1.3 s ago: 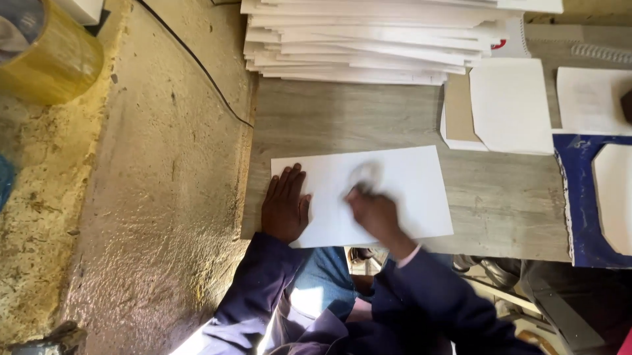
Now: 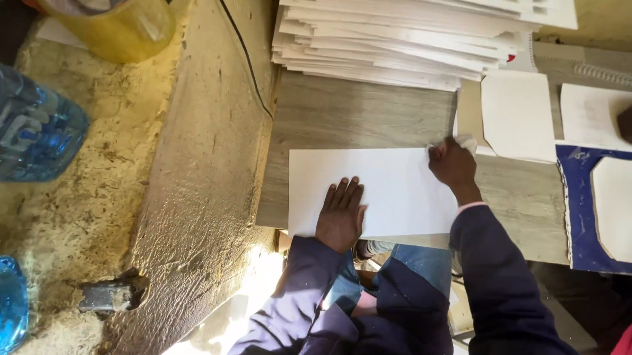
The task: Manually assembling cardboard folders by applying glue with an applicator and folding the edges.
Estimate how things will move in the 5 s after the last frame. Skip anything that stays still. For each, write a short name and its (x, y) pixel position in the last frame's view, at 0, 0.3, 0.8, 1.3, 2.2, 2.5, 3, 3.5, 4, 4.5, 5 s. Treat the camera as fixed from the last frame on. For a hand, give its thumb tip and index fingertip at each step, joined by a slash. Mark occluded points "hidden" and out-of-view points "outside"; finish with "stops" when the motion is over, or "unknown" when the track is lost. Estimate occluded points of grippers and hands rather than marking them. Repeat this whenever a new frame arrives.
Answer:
white creased cardboard folder: (373, 192) (373, 192) (373, 192) (373, 192) (373, 192) (373, 192) (387, 227) (471, 194) outside outside outside
small white cloth: (461, 145) (303, 154) (311, 168) (291, 170) (350, 227) (352, 132) (320, 150) stops
left hand: (366, 205)/(362, 186) (369, 202)/(360, 183) (372, 226)/(367, 192) (374, 209)/(360, 188) (346, 237)/(356, 219) (363, 150)/(310, 108) (345, 188)/(339, 184) (316, 185)/(308, 185) stops
right hand: (430, 150)/(440, 155) (304, 181)/(306, 179) (301, 201)/(301, 184) (284, 200)/(290, 195) (386, 249)/(364, 232) (384, 279)/(365, 276) (389, 259)/(388, 248) (549, 211)/(533, 192) outside outside outside/(428, 10)

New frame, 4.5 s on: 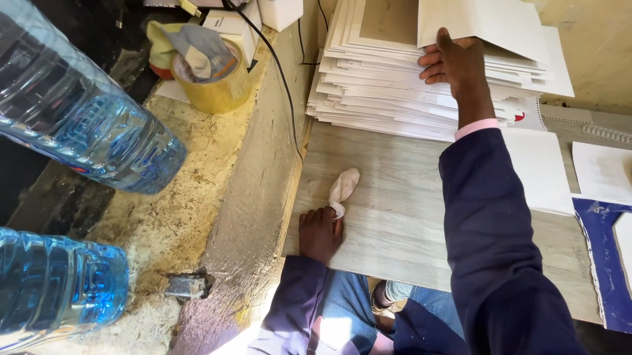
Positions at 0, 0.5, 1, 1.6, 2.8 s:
white creased cardboard folder: (479, 22) (444, 28) (444, 37) stops
folded white cover with brown cardboard insert: (534, 170) (534, 170) (534, 170) (532, 173) (478, 272)
left hand: (339, 218)/(333, 219) (340, 219)/(332, 220) (339, 222)/(333, 222) (341, 220)/(334, 222) (398, 291)/(377, 322)
right hand: (440, 29)/(423, 52) (450, 55)/(439, 79) (503, 141)/(503, 139) (550, 178)/(577, 186) (509, 276)/(504, 277)

